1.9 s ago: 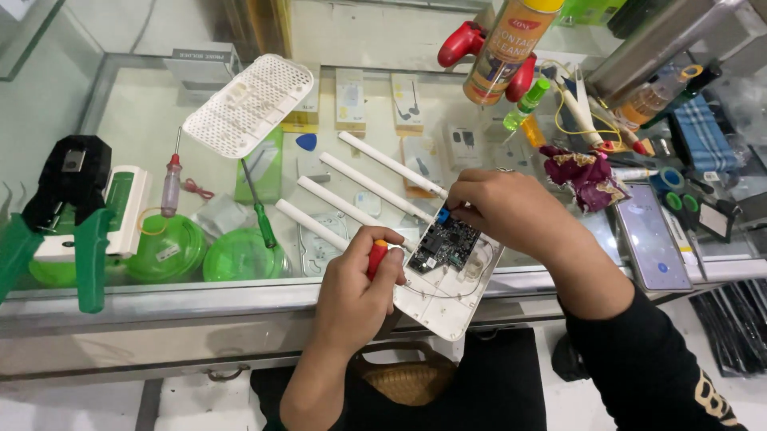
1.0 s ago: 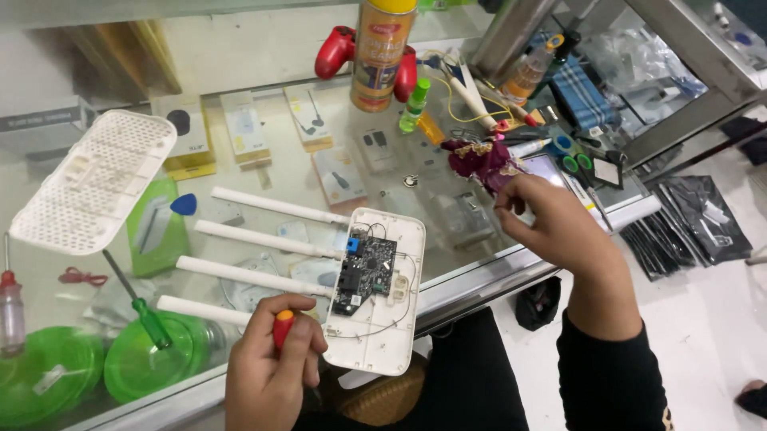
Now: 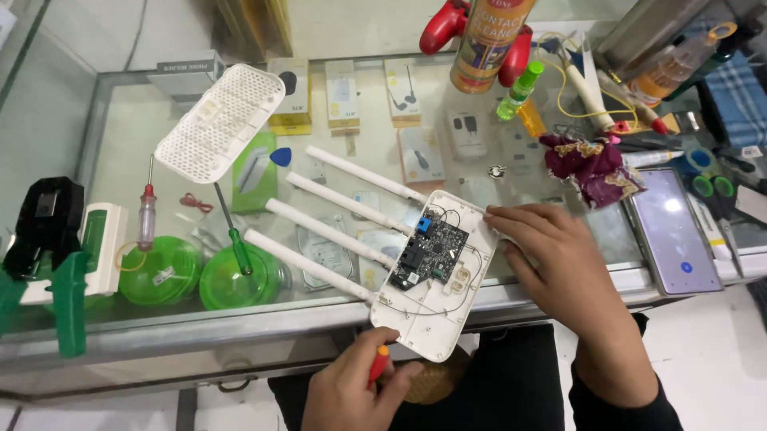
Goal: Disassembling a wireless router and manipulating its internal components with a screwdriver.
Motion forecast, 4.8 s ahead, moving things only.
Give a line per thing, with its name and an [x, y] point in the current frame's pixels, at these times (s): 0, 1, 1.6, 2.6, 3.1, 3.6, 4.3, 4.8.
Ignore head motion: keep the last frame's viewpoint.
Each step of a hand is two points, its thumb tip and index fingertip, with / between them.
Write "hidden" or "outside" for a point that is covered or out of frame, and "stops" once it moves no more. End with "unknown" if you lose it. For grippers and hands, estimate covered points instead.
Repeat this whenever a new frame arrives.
red and yellow screwdriver: [379, 363] [279, 299] [305, 259] [308, 259] [363, 250] [453, 311] [445, 302] [441, 308]
white router housing with four antennas: [434, 275] [412, 267] [412, 265] [411, 259] [417, 260] [414, 260] stops
left hand: [412, 364]/[391, 335] [238, 267]/[287, 260] [306, 270]/[300, 246] [315, 259]/[300, 245] [379, 259]/[379, 234] [461, 316]/[458, 300] [451, 322]/[460, 306] [452, 321]/[456, 306]
right hand: [509, 247]/[490, 221] [492, 283]/[497, 255] [481, 260]/[478, 242] [478, 244]/[472, 224] [489, 237]/[477, 211] [482, 242]/[474, 213] stops

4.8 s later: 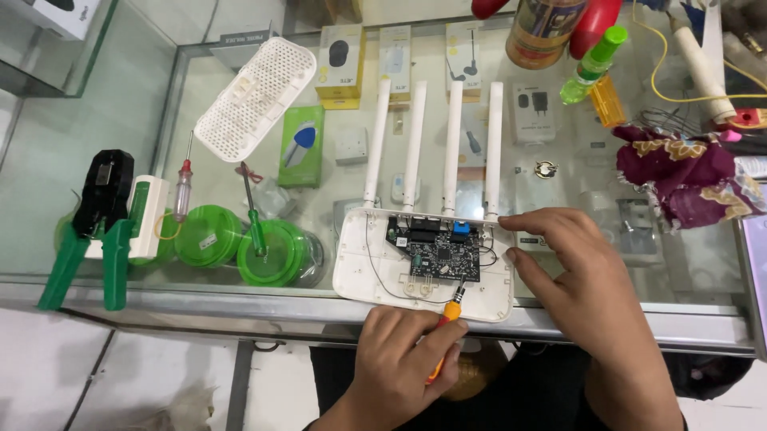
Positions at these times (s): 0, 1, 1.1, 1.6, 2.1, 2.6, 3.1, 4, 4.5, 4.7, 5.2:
red and yellow screwdriver: [446, 326] [332, 228] [332, 225] [346, 223] [369, 193] [361, 185] [347, 194] [422, 183] [407, 196] [388, 236] hidden
left hand: [456, 342]/[463, 326] [338, 212]/[340, 226] [337, 210]/[341, 226] [365, 219]/[363, 218] [399, 193]/[368, 206] [382, 170]/[363, 205] [364, 168]/[353, 211] [458, 183]/[410, 209] [439, 188]/[408, 217] [399, 247]/[418, 224] [374, 272]/[400, 262]
right hand: [514, 252]/[506, 224] [510, 256]/[504, 226] [511, 256]/[503, 225] [511, 255]/[503, 226] [475, 340]/[481, 217] [475, 325]/[480, 217] [477, 324]/[481, 217] [475, 325]/[489, 206] stops

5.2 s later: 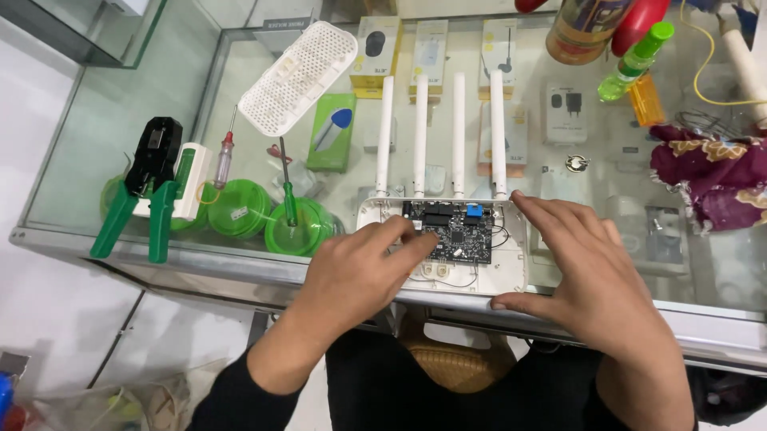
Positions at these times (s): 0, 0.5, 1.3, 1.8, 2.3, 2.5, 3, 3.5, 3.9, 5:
red and yellow screwdriver: hidden hidden hidden hidden hidden hidden hidden [357, 213] [349, 234] [357, 233]
white router housing with four antennas: [443, 247] [445, 248] [444, 248] [443, 249] [445, 249] [444, 248] [432, 226] [432, 249] stops
black circuit board: [455, 233] [456, 235] [457, 237] [458, 230] [473, 219] [500, 205] [537, 245] [535, 267] [537, 272] [489, 226]
left hand: [400, 249]/[428, 239] [418, 238]/[432, 244] [426, 243]/[433, 252] [440, 242]/[446, 243] [471, 254]/[474, 249] [487, 250]/[493, 252] [529, 299]/[545, 308] [383, 202]/[388, 188] [359, 206]/[366, 205] [366, 213]/[370, 212]
right hand: [495, 307]/[515, 196] [498, 310]/[518, 194] [495, 310]/[514, 198] [495, 308]/[508, 201] [494, 307]/[513, 197] [496, 309]/[524, 191] [519, 291]/[530, 189] [523, 297]/[513, 228] [541, 279]/[533, 247] [490, 236]/[475, 199]

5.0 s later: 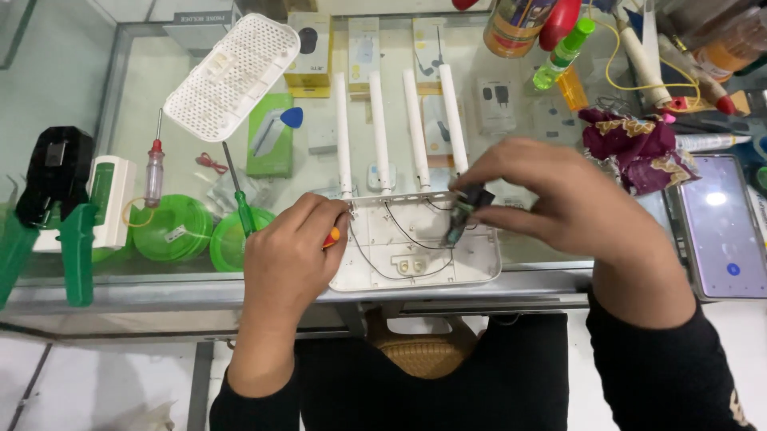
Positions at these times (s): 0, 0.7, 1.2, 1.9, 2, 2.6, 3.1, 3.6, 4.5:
red and yellow screwdriver: [331, 237] [328, 239] [332, 234] [406, 247] [405, 243] [382, 232] [381, 233] [358, 229] [443, 235]
black circuit board: [465, 213] [430, 205] [483, 205] [449, 218] [440, 220] [428, 222] [426, 223] [417, 216] [471, 205]
left hand: [338, 215]/[342, 214] [342, 213]/[346, 211] [342, 216]/[343, 210] [457, 248]/[399, 248] [439, 231]/[397, 245] [411, 214]/[385, 252] [403, 216]/[388, 250] [388, 216]/[387, 234] [472, 231]/[442, 239]
right hand: [474, 222]/[455, 188] [421, 203]/[417, 169] [492, 213]/[473, 189] [457, 224]/[443, 176] [470, 215]/[457, 182] [490, 219]/[486, 229] [486, 214]/[478, 224] [487, 210]/[477, 182] [507, 205]/[487, 161]

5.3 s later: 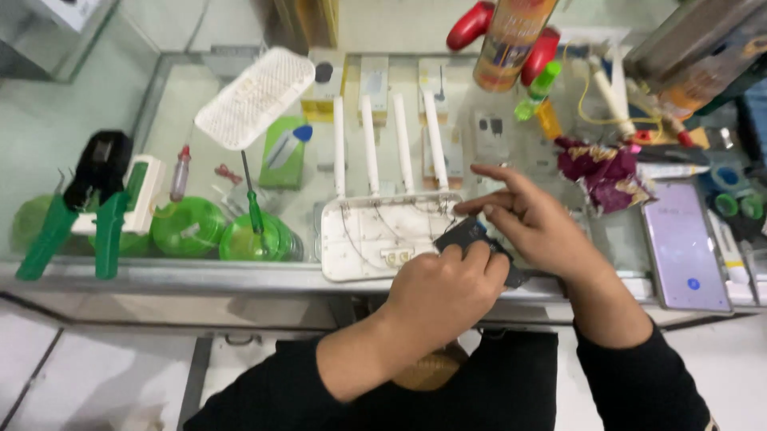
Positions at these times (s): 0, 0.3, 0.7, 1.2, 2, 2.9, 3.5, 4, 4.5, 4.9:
red and yellow screwdriver: [383, 262] [369, 274] [353, 288] [356, 269] hidden [412, 236] [335, 204] [329, 200] [324, 196] [320, 193]
white router housing with four antennas: [393, 236] [395, 236] [394, 236] [395, 224] [393, 216] [399, 213] [400, 220] [397, 217] [394, 216] [402, 222]
black circuit board: [477, 245] [478, 251] [470, 253] [478, 241] [479, 233] [488, 228] stops
left hand: [479, 258]/[476, 284] [471, 273]/[464, 280] [377, 280]/[365, 264] [378, 267]/[368, 253] [426, 254]/[413, 251] [422, 234]/[412, 233] [350, 202]/[349, 199] [433, 237]/[421, 221] [424, 220]/[419, 221] [342, 183]/[341, 186]
right hand: [489, 210]/[471, 169] [486, 211]/[469, 176] [467, 299]/[475, 228] [491, 268]/[483, 229] [499, 261]/[492, 210] [501, 248]/[504, 215] [504, 255]/[509, 218] [498, 258]/[500, 225] [504, 254]/[501, 225] [514, 243]/[506, 222]

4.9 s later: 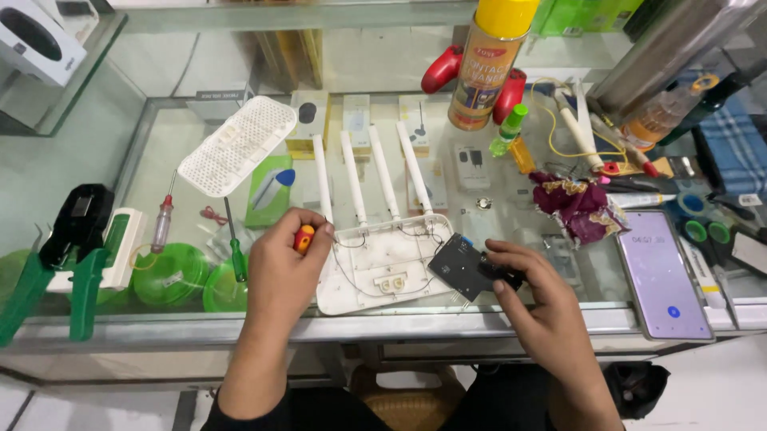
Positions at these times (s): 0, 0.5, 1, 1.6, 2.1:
red and yellow screwdriver: [303, 238] [332, 193] [356, 180] [363, 182] [305, 268]
left hand: [325, 227]/[324, 230] [354, 192]/[351, 189] [368, 184]/[364, 179] [380, 186]/[353, 198] [324, 258]/[323, 255]

